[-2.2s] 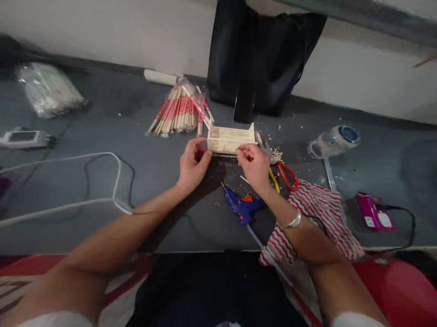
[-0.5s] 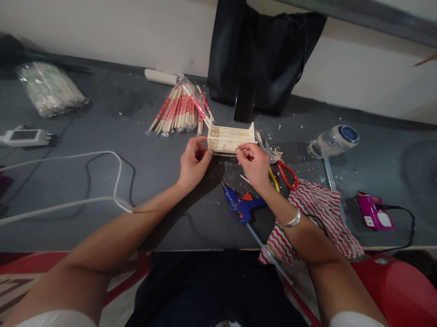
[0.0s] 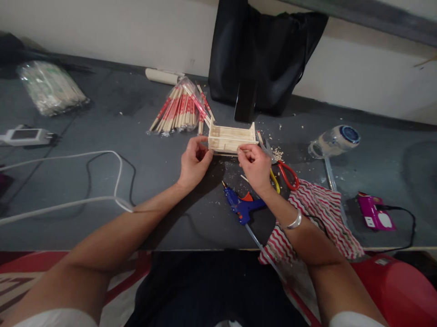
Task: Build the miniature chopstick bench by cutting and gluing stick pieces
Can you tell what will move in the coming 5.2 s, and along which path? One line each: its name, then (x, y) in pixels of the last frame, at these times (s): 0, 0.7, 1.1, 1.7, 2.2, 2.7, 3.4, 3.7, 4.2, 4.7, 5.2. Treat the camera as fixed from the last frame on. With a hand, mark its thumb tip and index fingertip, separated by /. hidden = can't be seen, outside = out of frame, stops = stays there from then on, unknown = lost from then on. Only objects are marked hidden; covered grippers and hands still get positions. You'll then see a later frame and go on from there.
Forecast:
left hand: (211, 151)/(208, 141) (211, 151)/(208, 141) (211, 152)/(207, 141) (211, 152)/(207, 141) (211, 152)/(208, 142) (214, 157)/(217, 152) (217, 157)/(221, 148) stops

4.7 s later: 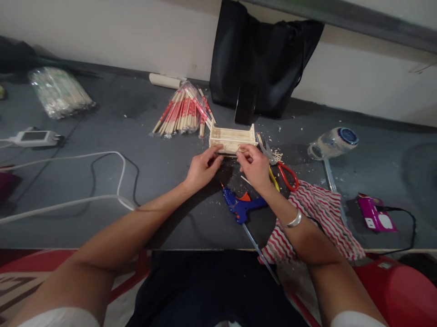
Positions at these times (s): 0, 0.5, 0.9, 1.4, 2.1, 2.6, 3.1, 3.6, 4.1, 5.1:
left hand: (221, 158)/(224, 148) (221, 159)/(224, 148) (220, 159)/(224, 148) (220, 158)/(223, 147) (220, 159)/(223, 147) (220, 159)/(223, 147) (220, 159)/(223, 147) (219, 159)/(222, 147) (222, 166)/(225, 165) (236, 188)/(242, 177)
right hand: (236, 152)/(234, 149) (236, 153)/(234, 152) (236, 153)/(235, 154) (236, 153)/(235, 153) (238, 155)/(235, 153) (239, 155)/(235, 152) (239, 155)/(236, 151) (250, 155)/(252, 157) (294, 141)/(290, 161) (234, 177)/(238, 187)

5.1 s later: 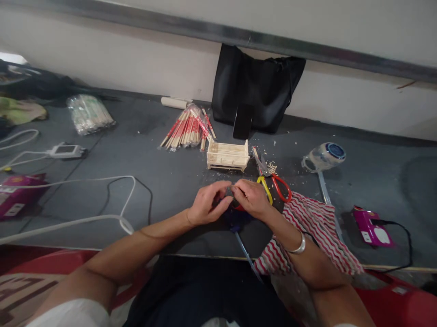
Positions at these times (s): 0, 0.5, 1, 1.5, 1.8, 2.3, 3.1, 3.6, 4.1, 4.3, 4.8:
left hand: (229, 197)/(234, 187) (221, 170)/(221, 171) (218, 169)/(219, 174) (179, 154)/(179, 159) (202, 162)/(199, 144) (213, 162)/(215, 159) stops
right hand: (228, 187)/(232, 197) (235, 179)/(229, 179) (231, 182)/(227, 185) (239, 176)/(235, 177) (242, 174)/(246, 178) (242, 171)/(242, 169) (233, 165)/(231, 165) (233, 165)/(231, 166) (234, 166)/(231, 165) (235, 166)/(234, 162) (250, 204)/(233, 189)

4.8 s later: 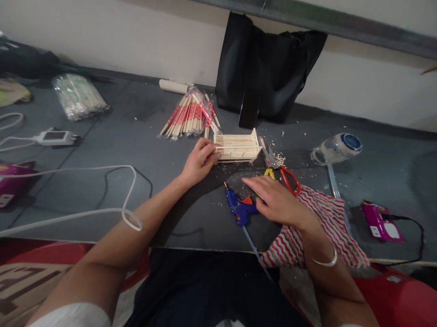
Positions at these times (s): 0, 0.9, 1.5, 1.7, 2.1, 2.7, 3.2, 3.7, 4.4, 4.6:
blue hot glue gun: (240, 208) (271, 191) (265, 197) (287, 178) (277, 165) (273, 169) stops
left hand: (219, 153)/(222, 150) (219, 153)/(222, 148) (219, 155)/(222, 144) (216, 160)/(219, 139) (206, 150)/(212, 146) (206, 152)/(211, 151) stops
right hand: (257, 197)/(239, 181) (276, 191)/(262, 185) (273, 218)/(263, 195) (291, 197)/(268, 185) (274, 171)/(261, 175) (268, 174)/(261, 185) (265, 172)/(260, 185) stops

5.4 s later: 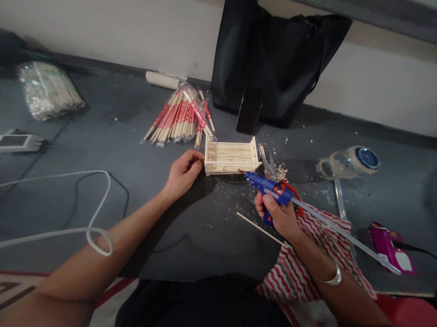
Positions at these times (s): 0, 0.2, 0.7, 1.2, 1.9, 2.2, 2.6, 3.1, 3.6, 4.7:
blue hot glue gun: (270, 190) (270, 190) (270, 191) (267, 194) (260, 197) (257, 198) (257, 198) (258, 199) (255, 200) (267, 196)
right hand: (262, 193)/(259, 205) (262, 194)/(259, 205) (261, 194)/(258, 206) (256, 198)/(256, 210) (247, 204)/(254, 213) (245, 205)/(254, 212) (244, 204)/(254, 212) (246, 206)/(254, 214) (243, 206)/(252, 213) (253, 201)/(258, 212)

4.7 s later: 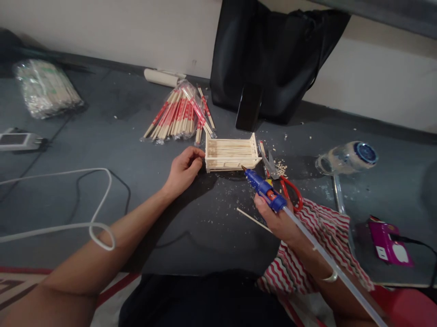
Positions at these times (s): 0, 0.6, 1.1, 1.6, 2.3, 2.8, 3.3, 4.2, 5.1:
blue hot glue gun: (266, 192) (273, 181) (272, 181) (275, 182) (238, 217) (234, 220) stops
right hand: (253, 196)/(258, 207) (266, 180)/(262, 197) (266, 179)/(262, 195) (272, 181)/(264, 197) (240, 224)/(237, 213) (248, 179)/(244, 176) (240, 164)/(238, 161) (238, 164)/(237, 163) (236, 172)/(237, 179)

